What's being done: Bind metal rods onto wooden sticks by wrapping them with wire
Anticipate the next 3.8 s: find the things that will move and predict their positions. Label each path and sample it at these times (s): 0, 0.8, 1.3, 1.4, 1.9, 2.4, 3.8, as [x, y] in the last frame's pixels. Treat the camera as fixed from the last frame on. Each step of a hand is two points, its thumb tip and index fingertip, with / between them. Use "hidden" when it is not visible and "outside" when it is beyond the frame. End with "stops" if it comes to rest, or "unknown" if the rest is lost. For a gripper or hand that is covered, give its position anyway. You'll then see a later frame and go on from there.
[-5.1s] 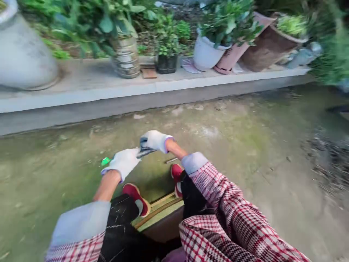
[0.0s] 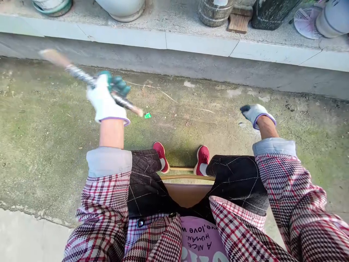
wire-wrapped wooden stick: [90, 82] [182, 127] [178, 120] [182, 128] [180, 120] [180, 113] [191, 124]
thin metal wire: [172, 99] [189, 119] [189, 122] [189, 122] hidden hidden [195, 114]
left hand: [102, 73]/[105, 75] [179, 131]/[178, 128] [172, 124]/[172, 124] [175, 129]/[175, 129] [176, 124]/[176, 124] [178, 119]/[179, 117] [186, 127]/[187, 125]

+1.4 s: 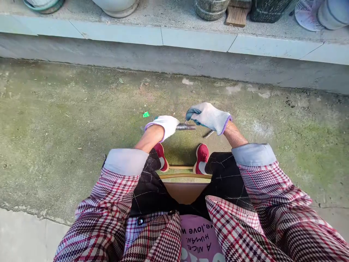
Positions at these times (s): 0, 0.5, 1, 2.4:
wire-wrapped wooden stick: [181, 127] [178, 119] [177, 113] [189, 123]
thin metal wire: [187, 122] hidden hidden [192, 113]
left hand: [173, 128]/[173, 129] [173, 124]/[174, 123] [176, 118]/[177, 117] [184, 126]/[185, 125]
right hand: [192, 118]/[188, 122] [189, 123]/[185, 125] [189, 123]/[185, 125] [202, 112]/[195, 113]

